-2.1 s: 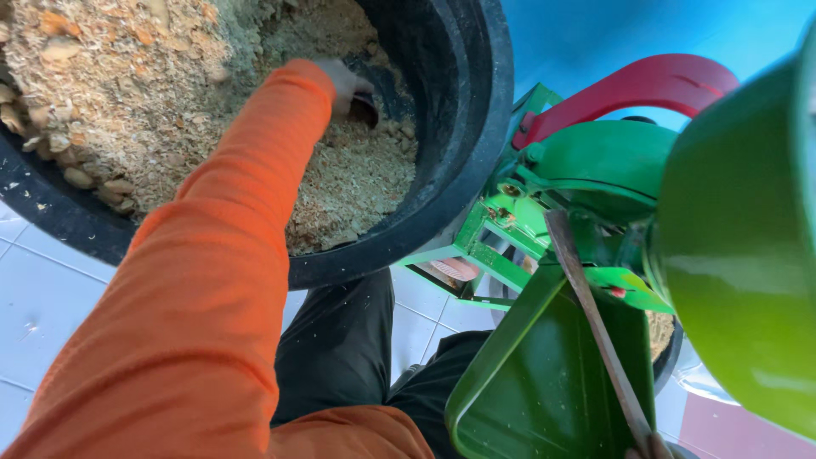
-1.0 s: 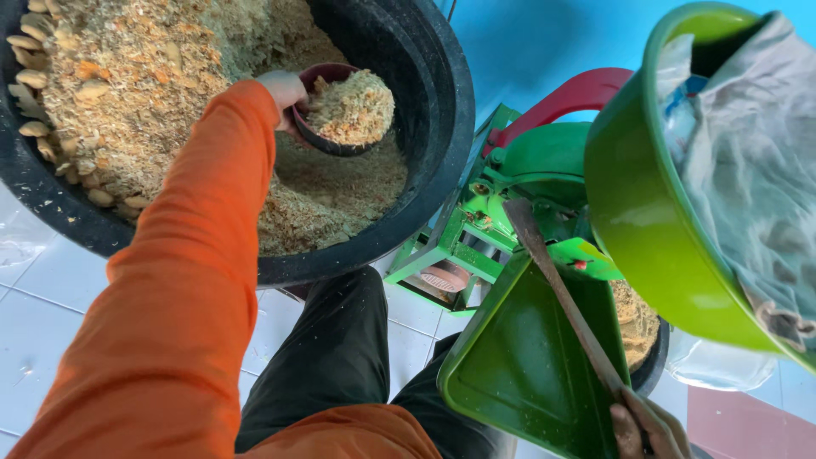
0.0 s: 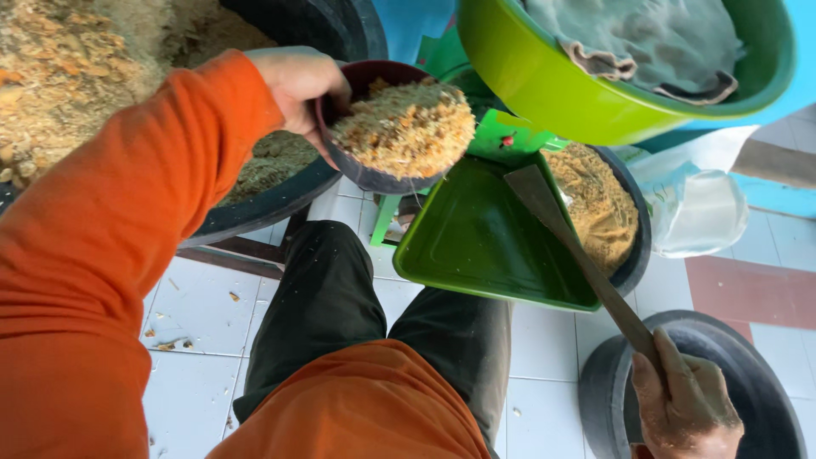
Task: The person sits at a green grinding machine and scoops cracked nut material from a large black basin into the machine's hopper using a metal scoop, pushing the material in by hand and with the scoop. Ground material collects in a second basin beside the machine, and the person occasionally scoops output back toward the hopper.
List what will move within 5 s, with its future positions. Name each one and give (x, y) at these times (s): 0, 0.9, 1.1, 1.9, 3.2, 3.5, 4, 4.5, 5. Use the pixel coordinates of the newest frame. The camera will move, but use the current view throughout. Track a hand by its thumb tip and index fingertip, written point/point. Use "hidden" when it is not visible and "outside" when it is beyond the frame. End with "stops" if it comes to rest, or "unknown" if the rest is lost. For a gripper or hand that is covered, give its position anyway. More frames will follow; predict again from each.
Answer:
red and black scoop bowl: (386, 130) (492, 158) (508, 165) (522, 166) (468, 160) (386, 110) (225, 67) (252, 88) (252, 88)
long wooden spatula: (592, 270) (627, 296) (629, 294) (641, 318) (581, 245) (565, 229) (570, 242) (563, 231) (542, 227)
portion of cracked nut material: (404, 128) (492, 199) (489, 222) (484, 235) stops
left hand: (348, 102)/(366, 107) (485, 147)/(495, 101) (503, 173)/(510, 104) (500, 202)/(546, 137) (447, 192)/(426, 131) (349, 145)/(312, 84) (207, 49)/(162, 80) (450, 206)/(457, 202) (428, 200)/(437, 204)
right hand: (638, 357)/(663, 335) (677, 379)/(698, 356) (677, 382)/(701, 355) (704, 405)/(725, 374) (613, 280)/(626, 278) (597, 261)/(607, 263) (612, 292)/(622, 284) (608, 271)/(611, 265) (577, 272)/(584, 265)

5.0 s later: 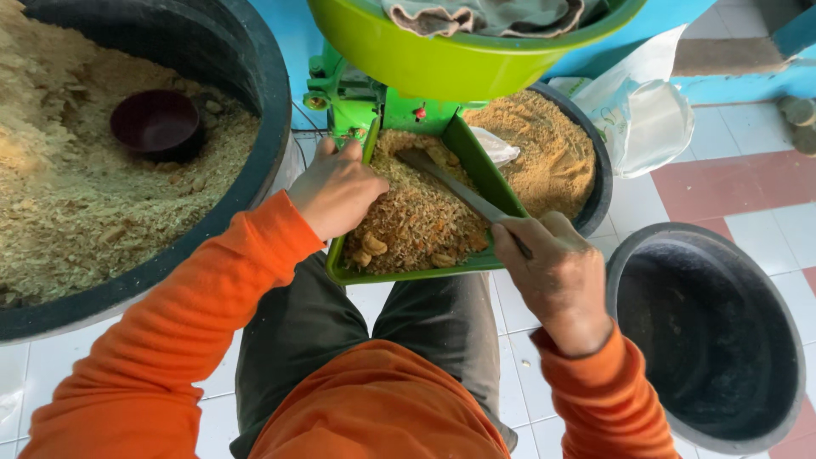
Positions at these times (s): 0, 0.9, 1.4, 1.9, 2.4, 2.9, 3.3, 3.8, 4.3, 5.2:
long wooden spatula: (467, 195) (492, 193) (484, 205) (458, 187) (456, 197) (501, 219) (468, 189) (460, 186) (488, 191) (491, 199)
left hand: (361, 195)/(372, 196) (395, 149)/(394, 149) (357, 185)/(355, 190) (382, 203)/(384, 192) (391, 217)/(392, 198) (392, 218)/(395, 199) (393, 219)/(399, 202) (396, 222)/(402, 204) (409, 222)/(418, 198) (396, 224)/(401, 206)
right hand: (511, 231)/(517, 222) (520, 226)/(530, 223) (515, 236)/(524, 229) (503, 236)/(510, 229) (492, 236)/(497, 227) (543, 259)/(553, 254) (514, 235)/(521, 229) (492, 230)/(501, 216) (552, 251)/(556, 239) (519, 227)/(529, 216)

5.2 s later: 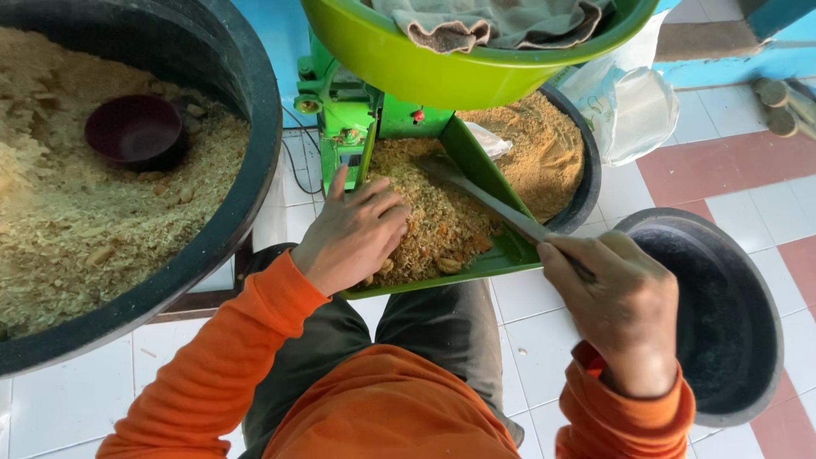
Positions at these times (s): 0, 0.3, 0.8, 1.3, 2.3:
long wooden spatula: (500, 208) (466, 198) (501, 213) (506, 202) (512, 205)
portion of cracked nut material: (431, 217) (430, 225) (429, 216) (429, 216) (422, 203)
left hand: (398, 231)/(403, 212) (397, 231)/(395, 215) (395, 235)/(395, 217) (402, 237)/(402, 218) (433, 257)/(461, 241)
right hand: (530, 235)/(538, 224) (504, 234)/(509, 225) (538, 257)/(546, 248) (575, 246)/(579, 236) (563, 245)/(569, 233)

